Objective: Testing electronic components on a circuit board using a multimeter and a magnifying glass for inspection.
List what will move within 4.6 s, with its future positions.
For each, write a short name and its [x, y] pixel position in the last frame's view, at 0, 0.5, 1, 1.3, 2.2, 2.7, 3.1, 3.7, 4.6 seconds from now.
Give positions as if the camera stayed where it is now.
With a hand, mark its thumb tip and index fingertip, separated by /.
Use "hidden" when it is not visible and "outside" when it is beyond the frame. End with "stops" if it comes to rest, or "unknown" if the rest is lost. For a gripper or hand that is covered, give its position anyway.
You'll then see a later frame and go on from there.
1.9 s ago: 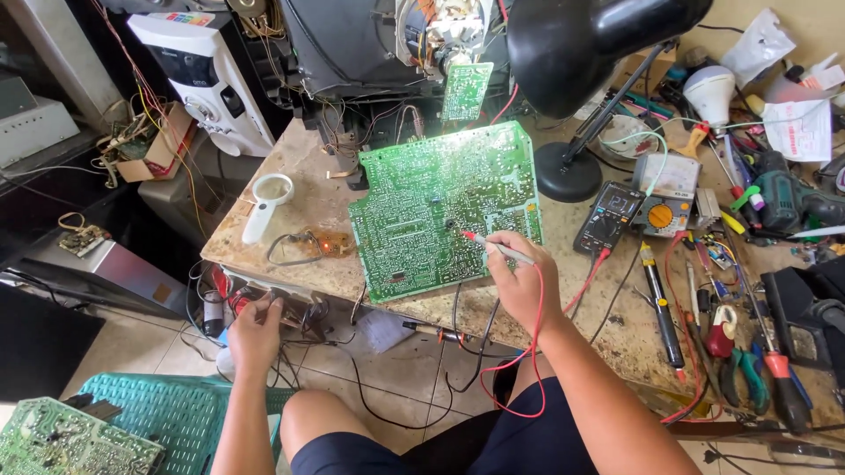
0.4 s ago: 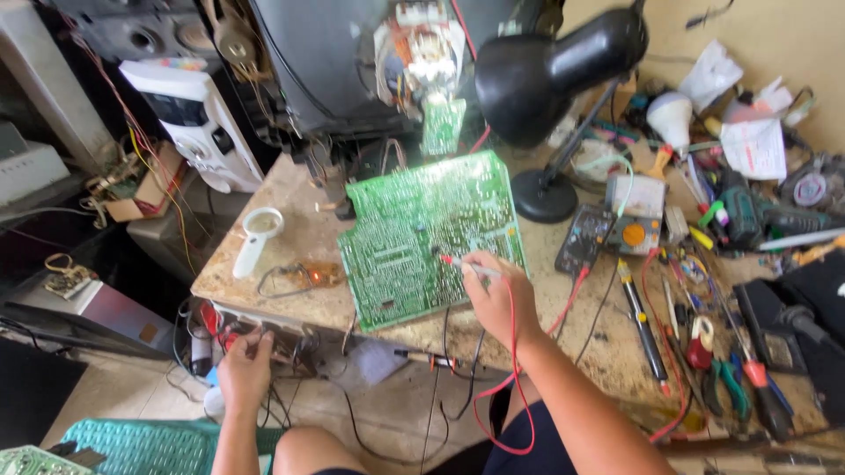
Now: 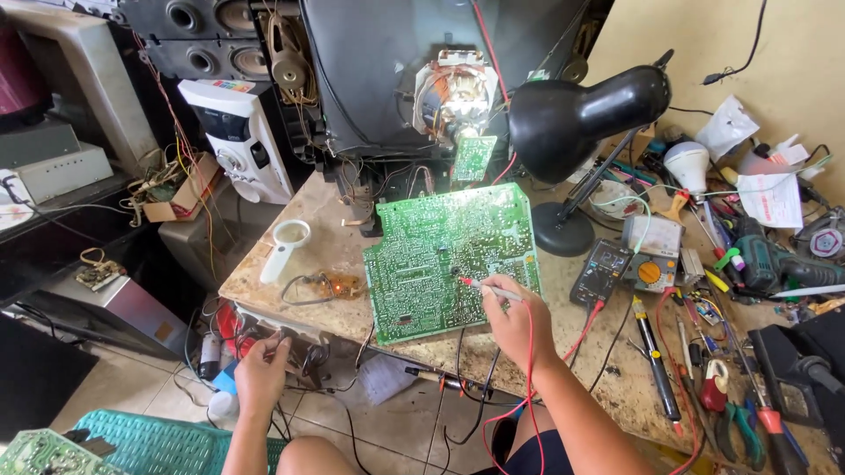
red and grey multimeter probe: [491, 290] [492, 288] [494, 288] [494, 288] [501, 293] [501, 299] [508, 300] [502, 301] [500, 299]
right hand: [487, 290]/[480, 294] [488, 290]/[481, 295] [489, 289]/[481, 292] [490, 291]/[481, 293] [495, 298]/[488, 290] [497, 306]/[489, 302] [504, 305]/[497, 299] [497, 306]/[490, 301] [494, 306]/[489, 300]

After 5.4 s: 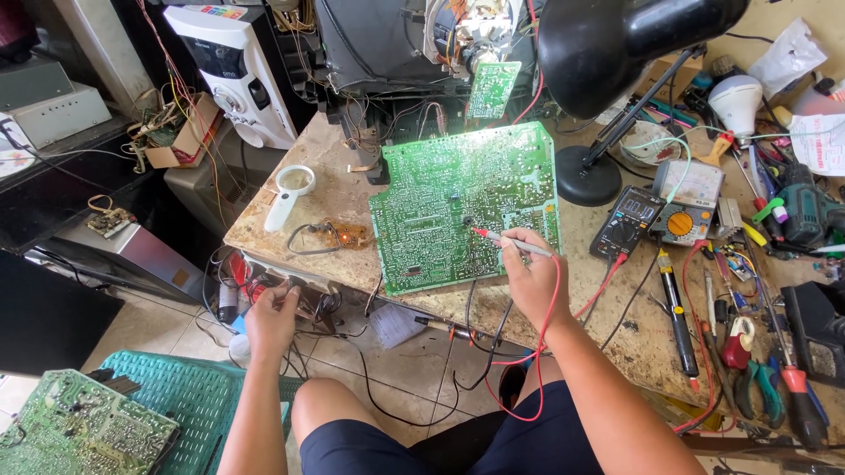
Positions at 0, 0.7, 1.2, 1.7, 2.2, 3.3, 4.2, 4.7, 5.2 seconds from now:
left hand: [295, 292]/[290, 292] [295, 292]/[289, 292] [297, 291]/[294, 289] [297, 288]/[295, 299] [289, 297]/[283, 302] [293, 296]/[289, 301] [293, 299]/[290, 302] [514, 373]/[516, 364] [618, 465]/[611, 448]

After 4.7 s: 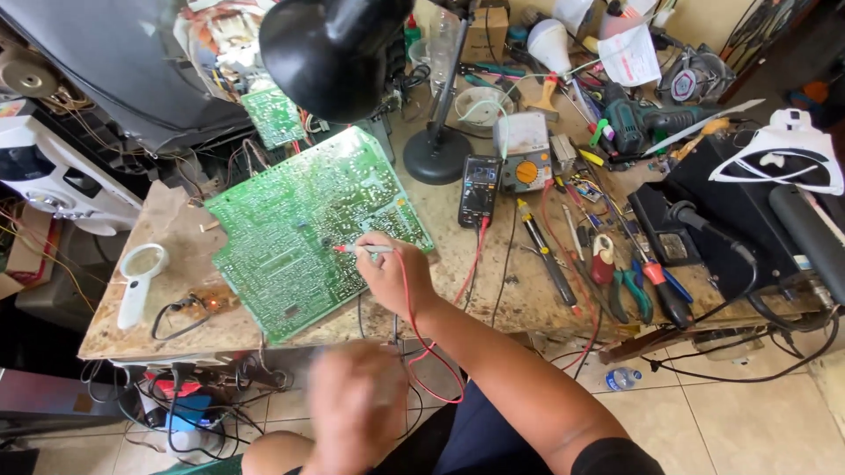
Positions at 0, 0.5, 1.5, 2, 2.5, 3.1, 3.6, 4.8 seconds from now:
red and grey multimeter probe: [366, 248] [384, 242] [381, 231] [386, 250] [382, 249] [475, 328] [460, 319] [430, 299]
black power plug with cord: [180, 372] [180, 372] [180, 372] [180, 372] [180, 372] [176, 389] [238, 469] [347, 465]
left hand: [388, 370]/[382, 362] [505, 413]/[499, 399] outside outside outside [187, 374]/[186, 375] [256, 466]/[251, 457] [501, 316]/[493, 298]
right hand: [365, 252]/[358, 253] [375, 246]/[373, 240] [379, 231]/[378, 234] [377, 253]/[374, 253] [371, 258]/[365, 262] [459, 324]/[462, 317] [453, 321]/[445, 301] [505, 296]/[511, 289]

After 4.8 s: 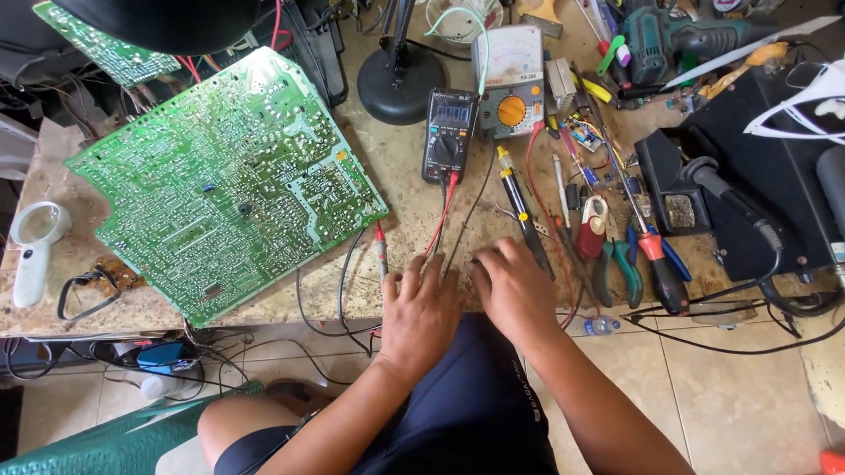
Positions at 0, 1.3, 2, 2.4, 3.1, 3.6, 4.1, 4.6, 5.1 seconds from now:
black and yellow desoldering pump: [523, 214] [523, 214] [527, 218] [559, 201] [540, 188] stops
left hand: [463, 295]/[455, 273] [491, 281]/[469, 271] [482, 289]/[475, 273] [454, 378]/[469, 363] [251, 422]/[233, 409] unknown
right hand: [471, 268]/[479, 259] [573, 283]/[582, 269] [533, 268]/[539, 252] [563, 236]/[567, 236] [506, 249]/[521, 250] [499, 259]/[510, 261] [501, 263]/[510, 268] [528, 241]/[538, 246] [535, 245]/[548, 246]

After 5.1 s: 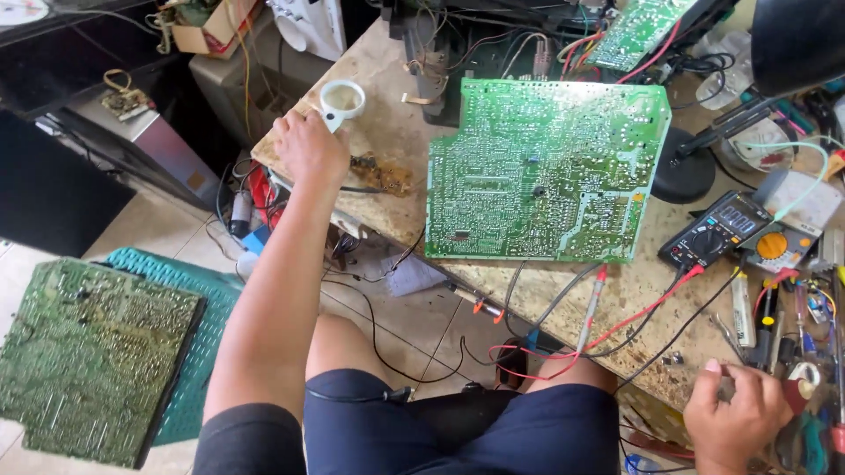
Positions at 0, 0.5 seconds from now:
white magnifying glass: [330, 116] [389, 165]
left hand: [346, 128]/[313, 120] [380, 187]/[366, 145]

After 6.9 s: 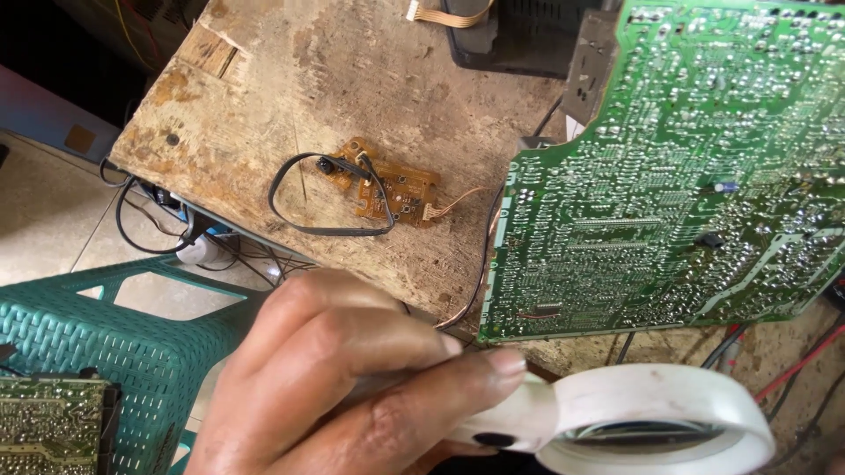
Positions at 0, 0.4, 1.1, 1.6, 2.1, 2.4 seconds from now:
red and grey multimeter probe: [729, 359] [729, 359] [729, 359] [729, 359] outside hidden
white magnifying glass: [581, 416] [575, 448] [617, 455] [475, 393] [584, 415] [689, 402]
left hand: [506, 404]/[514, 339] [491, 427]/[508, 369] [550, 453]/[565, 391] [444, 425]/[433, 352] [527, 435]/[571, 385] [612, 400]/[664, 370]

